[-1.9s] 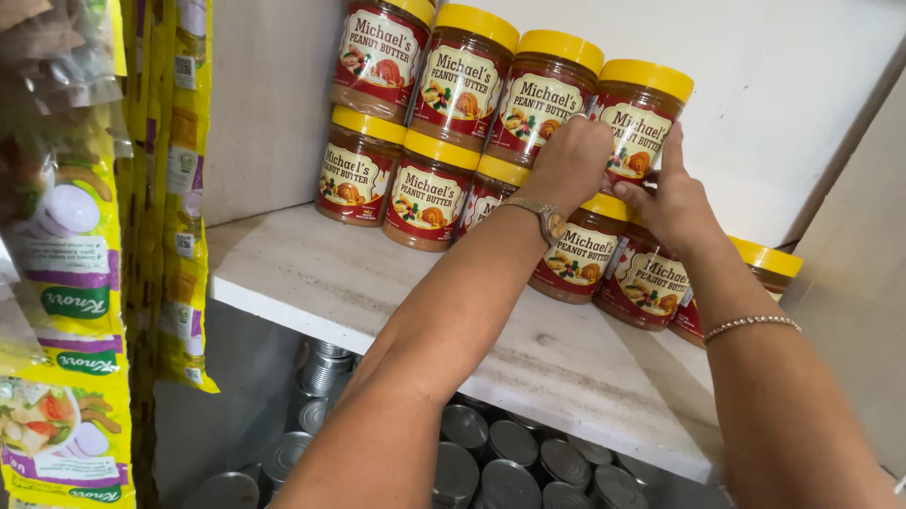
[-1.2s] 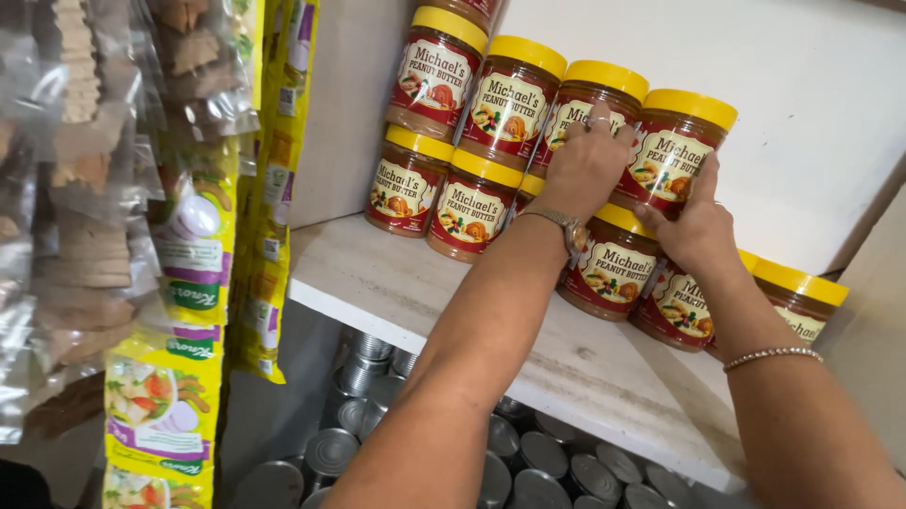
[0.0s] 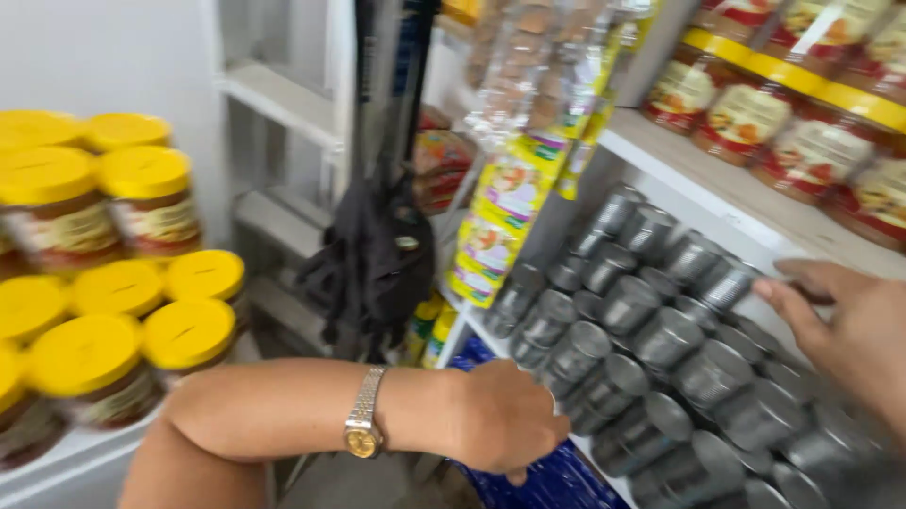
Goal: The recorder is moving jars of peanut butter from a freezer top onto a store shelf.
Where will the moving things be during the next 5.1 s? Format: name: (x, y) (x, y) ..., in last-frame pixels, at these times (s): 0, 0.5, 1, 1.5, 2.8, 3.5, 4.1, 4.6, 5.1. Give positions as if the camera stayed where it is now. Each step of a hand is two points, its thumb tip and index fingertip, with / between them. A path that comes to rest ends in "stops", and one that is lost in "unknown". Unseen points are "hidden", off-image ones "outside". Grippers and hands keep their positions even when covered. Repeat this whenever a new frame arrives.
peanut butter jar with yellow lid: hidden outside outside outside outside (216, 237) (745, 367) outside outside
left hand: (515, 484)/(531, 438) (350, 499)/(375, 422) outside outside outside (251, 294)/(291, 218) (677, 411)/(679, 287) outside outside
right hand: (762, 286)/(787, 270) (470, 289)/(472, 268) (63, 322)/(69, 315) outside outside (265, 305)/(325, 216) (710, 421)/(768, 354) outside outside

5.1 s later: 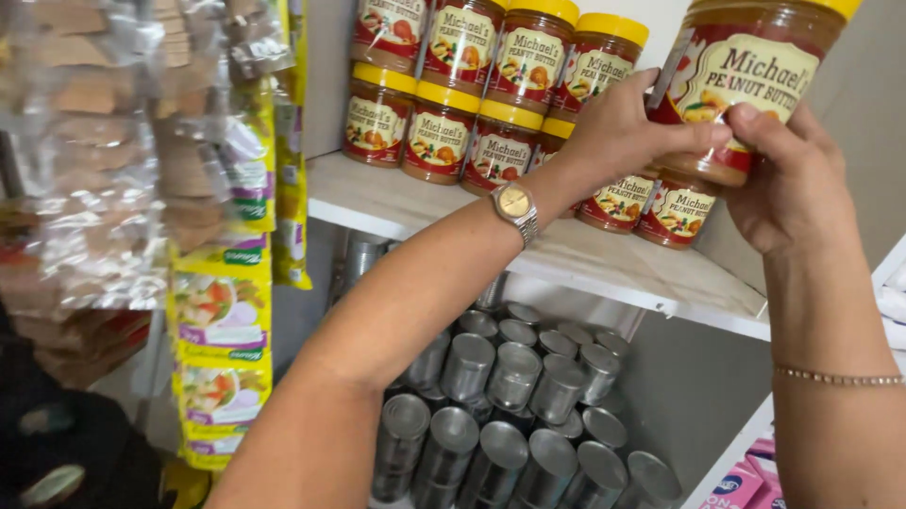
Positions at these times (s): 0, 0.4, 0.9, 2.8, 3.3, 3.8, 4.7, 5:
peanut butter jar with yellow lid: (747, 82) (709, 67) (674, 82) (663, 103) stops
left hand: (723, 139)/(691, 94) (691, 113)/(668, 81) (663, 116)/(642, 95) (539, 231)/(540, 229) outside outside unknown
right hand: (746, 113)/(749, 78) (707, 91)/(711, 68) (671, 96)/(673, 81) (670, 179)/(690, 155) unknown

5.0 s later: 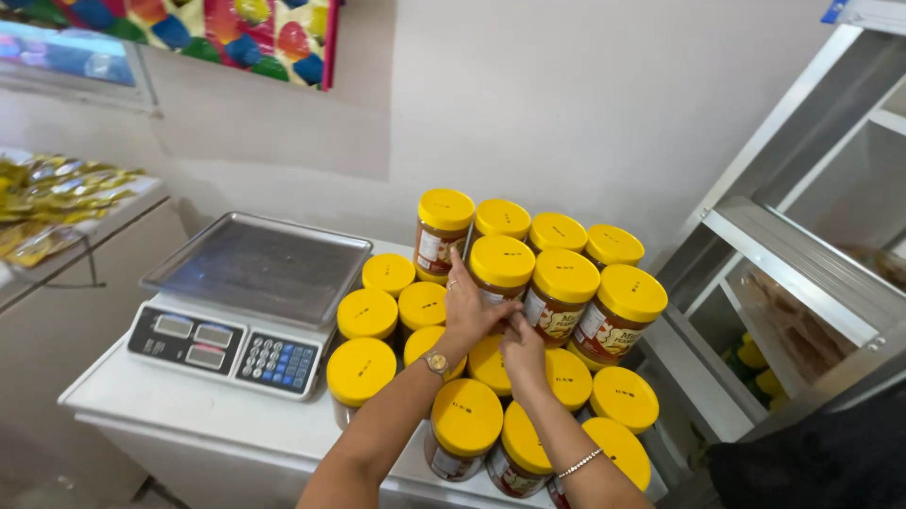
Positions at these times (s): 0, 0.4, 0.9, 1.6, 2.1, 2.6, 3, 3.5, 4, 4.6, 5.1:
peanut butter jar with yellow lid: (498, 280) (491, 288) (486, 286) (748, 422) hidden hidden hidden hidden hidden hidden hidden
left hand: (520, 306)/(451, 248) (497, 313)/(456, 241) (500, 319)/(460, 265) (713, 471)/(742, 360) unknown
right hand: (504, 337)/(508, 307) (506, 341)/(523, 310) (504, 336)/(515, 306) (724, 482)/(779, 388) unknown

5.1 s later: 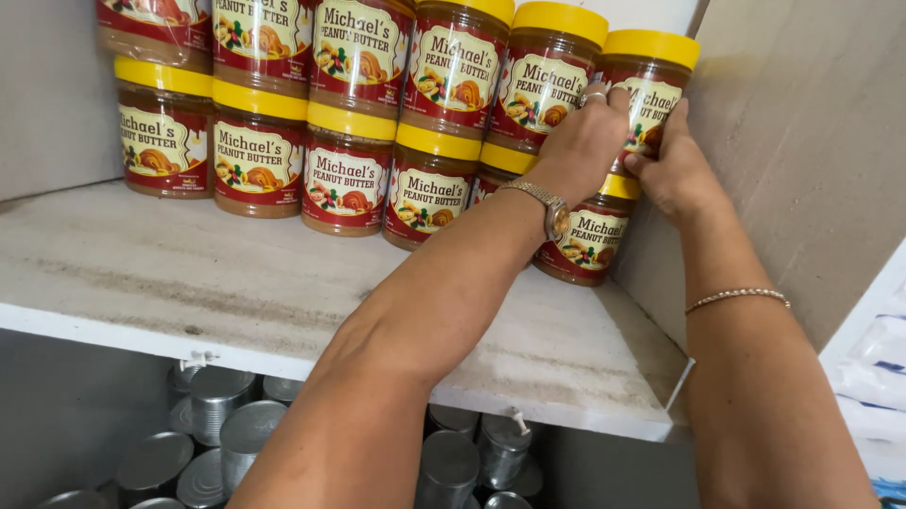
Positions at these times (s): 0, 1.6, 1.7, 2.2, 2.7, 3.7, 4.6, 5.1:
left hand: (605, 135)/(609, 103) outside outside unknown

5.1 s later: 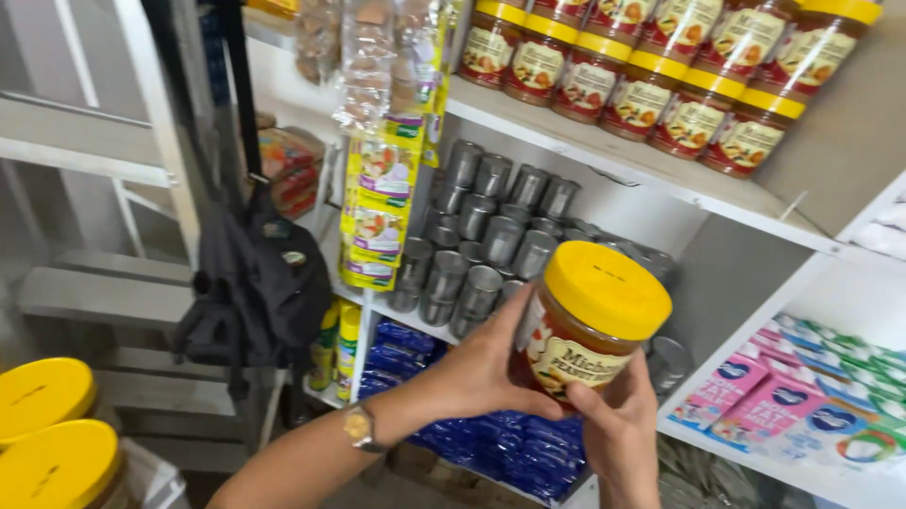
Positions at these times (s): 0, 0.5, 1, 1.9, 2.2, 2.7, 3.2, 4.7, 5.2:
peanut butter jar with yellow lid: (583, 329) (693, 213) outside outside outside outside outside outside outside
left hand: (559, 414)/(535, 274) (657, 290)/(627, 199) (658, 53)/outside outside outside outside outside (597, 146)/(592, 89) (460, 400)/(457, 379)
right hand: (573, 385)/(602, 322) (677, 271)/(701, 223) (667, 19)/outside outside outside outside outside unknown

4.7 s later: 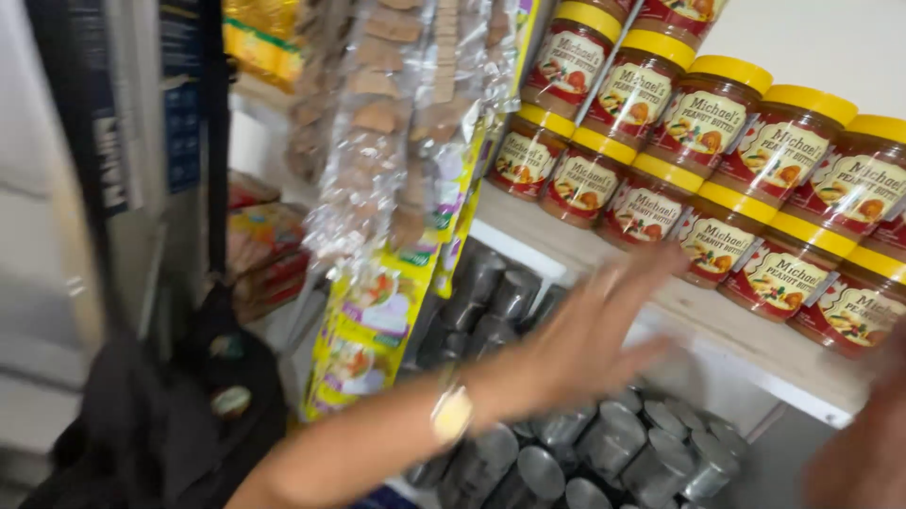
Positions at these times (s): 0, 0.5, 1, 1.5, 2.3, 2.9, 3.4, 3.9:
left hand: (675, 345)/(672, 260) outside outside outside outside outside/(480, 501) (883, 440)/(769, 300) (861, 168)/(809, 98)

